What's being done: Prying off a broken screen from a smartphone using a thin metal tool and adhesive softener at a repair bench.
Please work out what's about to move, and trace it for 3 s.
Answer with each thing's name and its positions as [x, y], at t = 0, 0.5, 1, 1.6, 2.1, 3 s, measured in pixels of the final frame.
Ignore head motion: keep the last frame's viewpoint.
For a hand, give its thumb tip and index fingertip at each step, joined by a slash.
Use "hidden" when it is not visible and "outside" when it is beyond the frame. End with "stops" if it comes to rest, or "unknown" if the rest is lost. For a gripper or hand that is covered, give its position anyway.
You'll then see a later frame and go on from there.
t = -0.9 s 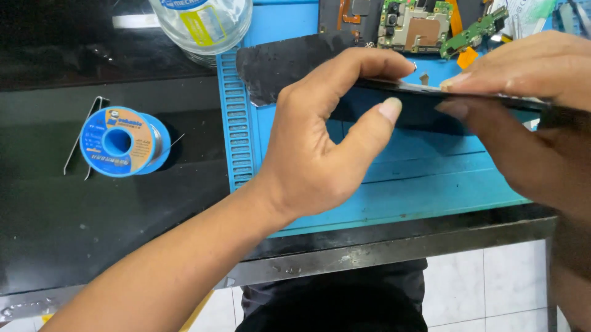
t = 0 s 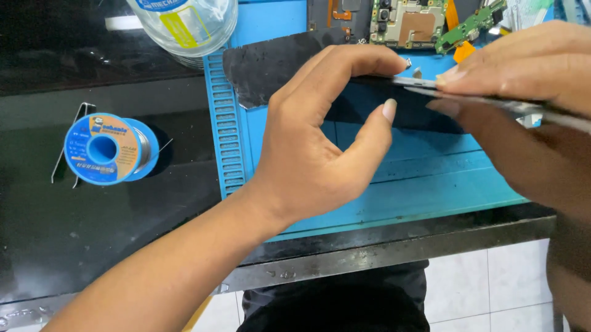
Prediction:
black smartphone: [427, 105] [426, 107] [437, 101] [440, 112] [438, 107] [425, 109]
thin flat metal pry tool: [506, 105] [480, 185] [519, 132] [514, 84] [526, 54] [495, 44]
left hand: [382, 105]/[397, 71] [384, 111]/[399, 88] [369, 94]/[399, 103] [416, 87]/[421, 79] [411, 81]/[421, 74] [419, 80]/[422, 77]
right hand: [444, 105]/[450, 85] [456, 165]/[450, 125] [450, 116]/[494, 100] [457, 126]/[456, 93] [453, 118]/[449, 114] [448, 104]/[441, 104]

